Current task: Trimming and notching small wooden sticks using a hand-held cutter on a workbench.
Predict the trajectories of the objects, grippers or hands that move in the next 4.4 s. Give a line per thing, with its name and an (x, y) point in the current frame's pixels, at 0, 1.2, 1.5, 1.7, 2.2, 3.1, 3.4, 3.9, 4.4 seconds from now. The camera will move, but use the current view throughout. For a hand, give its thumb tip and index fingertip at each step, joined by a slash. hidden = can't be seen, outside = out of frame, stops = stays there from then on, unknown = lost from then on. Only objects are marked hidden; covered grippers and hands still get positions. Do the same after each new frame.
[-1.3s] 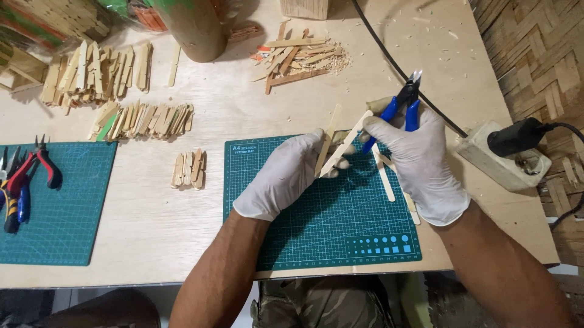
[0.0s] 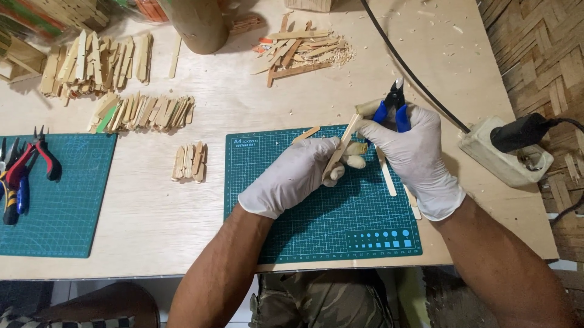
blue-handled flush cutter: (393, 105) (407, 97) (408, 94) (407, 94) (362, 135) (354, 139) (353, 139) stops
pale wooden craft stick: (345, 142) (353, 126) (354, 126) (353, 126) (334, 103) (340, 109) stops
tan notched wooden stick: (339, 149) (325, 117) (327, 118) (325, 118) (296, 103) (302, 106) stops
left hand: (341, 138)/(362, 149) (341, 144)/(344, 136) (343, 144)/(349, 138) (344, 143)/(347, 139) (324, 123)/(321, 127) (331, 126)/(325, 133) (330, 127)/(325, 135) (332, 127)/(330, 132) (330, 128)/(331, 128)
right hand: (351, 120)/(362, 107) (361, 111)/(372, 95) (359, 115)/(368, 99) (362, 116)/(371, 100) (343, 137)/(344, 128) (344, 137)/(347, 133) (344, 138)/(346, 133) (343, 140)/(353, 142) (346, 141)/(356, 145)

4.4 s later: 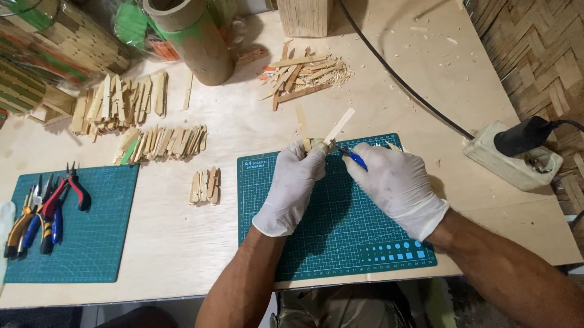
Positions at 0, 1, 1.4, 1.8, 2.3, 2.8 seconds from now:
blue-handled flush cutter: (351, 156) (408, 105) (400, 108) (391, 113) stops
pale wooden craft stick: (337, 128) (355, 150) (356, 157) (351, 160) (350, 156) (354, 158)
tan notched wooden stick: (303, 131) (338, 146) (343, 157) hidden hidden hidden
left hand: (332, 146)/(332, 146) (330, 135)/(363, 148) (346, 159)/(369, 162) (350, 163)/(371, 165) (348, 163)/(367, 169) (349, 163)/(367, 160)
right hand: (348, 157)/(359, 160) (365, 125)/(372, 116) (359, 128)/(367, 120) (353, 132)/(361, 123) (354, 132)/(359, 128) (364, 132)/(368, 130)

